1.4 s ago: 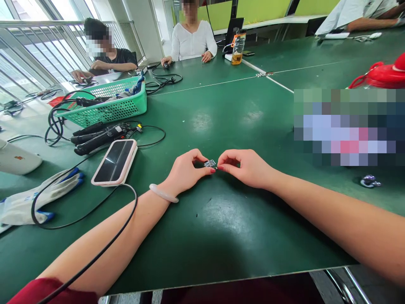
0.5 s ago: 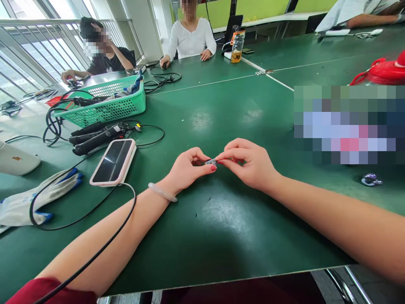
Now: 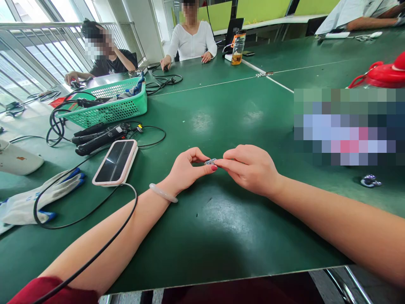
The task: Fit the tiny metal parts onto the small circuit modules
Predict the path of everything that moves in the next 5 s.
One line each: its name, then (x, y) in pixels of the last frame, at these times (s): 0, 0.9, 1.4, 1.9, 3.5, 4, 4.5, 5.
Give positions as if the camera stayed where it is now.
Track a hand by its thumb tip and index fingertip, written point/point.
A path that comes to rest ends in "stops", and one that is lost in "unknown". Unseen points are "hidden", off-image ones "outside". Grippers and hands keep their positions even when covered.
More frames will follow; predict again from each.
left hand: (218, 168)/(206, 163) (217, 168)/(207, 164) (217, 170)/(207, 164) (219, 174)/(208, 167) (158, 150)/(160, 150) (163, 150)/(162, 148) (162, 141)/(164, 139) (212, 155)/(216, 152)
right hand: (224, 163)/(214, 165) (218, 165)/(219, 171) (220, 166)/(222, 171) (218, 163)/(217, 168) (226, 157)/(225, 161) (226, 158)/(224, 163) (224, 159)/(223, 164) (220, 166)/(217, 161)

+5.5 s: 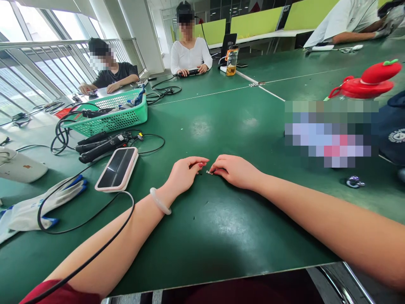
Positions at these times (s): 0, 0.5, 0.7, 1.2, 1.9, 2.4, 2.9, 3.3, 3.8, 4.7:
small circuit module: hidden (206, 166) (208, 165) (209, 168) (200, 165) stops
left hand: (201, 164)/(208, 160) (208, 168)/(211, 160) (210, 169)/(211, 158) (211, 173)/(214, 157) (203, 167)/(204, 161) stops
right hand: (215, 171)/(210, 174) (215, 165)/(210, 165) (216, 165)/(211, 165) (215, 167)/(212, 166) (212, 171)/(214, 174) (217, 169)/(217, 174) (219, 166)/(220, 172) (220, 166)/(219, 171) (220, 167)/(221, 172) (221, 162)/(216, 166)

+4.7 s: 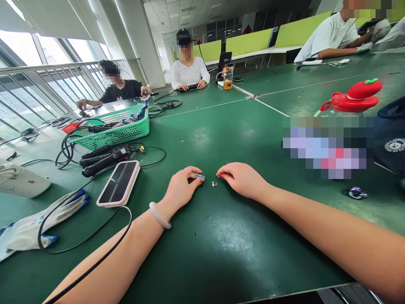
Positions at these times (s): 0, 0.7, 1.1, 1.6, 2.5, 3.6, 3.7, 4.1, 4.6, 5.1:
left hand: (201, 179)/(202, 174) (203, 182)/(200, 177) (203, 182)/(200, 177) (203, 183)/(200, 179) (207, 186)/(200, 181) stops
right hand: (221, 174)/(216, 178) (214, 185)/(213, 185) (214, 184)/(216, 187) (214, 184)/(217, 187) (215, 180)/(217, 185) (215, 184)/(218, 185) (215, 184)/(218, 186) (221, 180)/(217, 184) (221, 183)/(222, 187) (215, 184)/(218, 186)

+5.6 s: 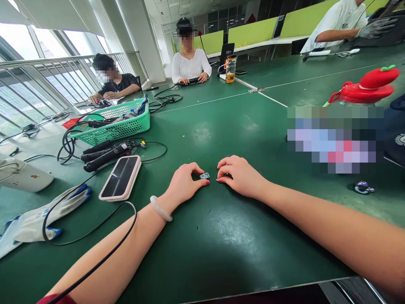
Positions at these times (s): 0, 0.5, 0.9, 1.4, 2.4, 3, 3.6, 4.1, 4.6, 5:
small circuit module: (204, 176) (206, 177) (210, 183) (211, 183) (205, 172) (209, 175) (209, 175) (209, 176) (210, 178) (210, 179)
left hand: (208, 181)/(202, 177) (210, 182)/(203, 177) (216, 189)/(209, 181) (216, 189)/(210, 181) (210, 178)/(202, 174) (215, 181)/(206, 176) (214, 181)/(206, 176) (214, 183)/(206, 177) (215, 185)/(207, 179) (215, 186)/(207, 180)
right hand: (219, 179)/(221, 182) (218, 175)/(220, 181) (213, 178)/(214, 183) (213, 181)/(214, 184) (215, 174)/(213, 177) (215, 172)/(213, 175) (224, 173)/(221, 172) (224, 180)/(225, 182) (227, 172)/(227, 176) (227, 169)/(226, 175)

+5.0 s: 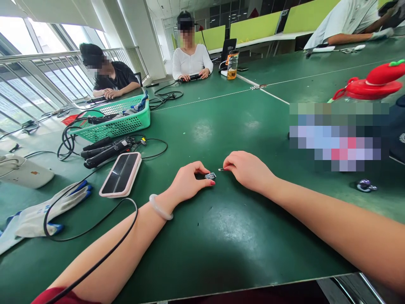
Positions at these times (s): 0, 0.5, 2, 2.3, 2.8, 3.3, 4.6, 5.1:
tiny metal part: hidden hidden hidden hidden hidden hidden (210, 175) (227, 176)
right hand: (227, 165)/(226, 171) (219, 173)/(216, 178) (219, 174)/(220, 177) (218, 176)/(222, 180) (218, 176)/(221, 180) (219, 175)/(219, 179) (218, 176)/(208, 176) (217, 173)/(218, 173)

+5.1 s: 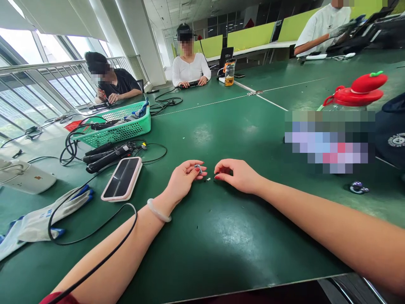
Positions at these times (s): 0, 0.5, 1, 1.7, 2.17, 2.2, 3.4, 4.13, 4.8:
small circuit module: (199, 168) (207, 170) (205, 169) (212, 176) (212, 177) (212, 177) (202, 171) stops
left hand: (201, 166)/(203, 165) (214, 170)/(215, 177) (207, 171)/(209, 163) (212, 180)/(220, 170) (213, 181)/(219, 171) (212, 181)/(218, 171) (205, 176)/(208, 168) stops
right hand: (215, 177)/(216, 177) (211, 191)/(212, 189) (220, 172)/(218, 172) (219, 178)/(216, 178) (219, 178)/(216, 177) (219, 178)/(216, 177) (216, 179)/(210, 179) (216, 181)/(216, 183) (211, 180)/(212, 184)

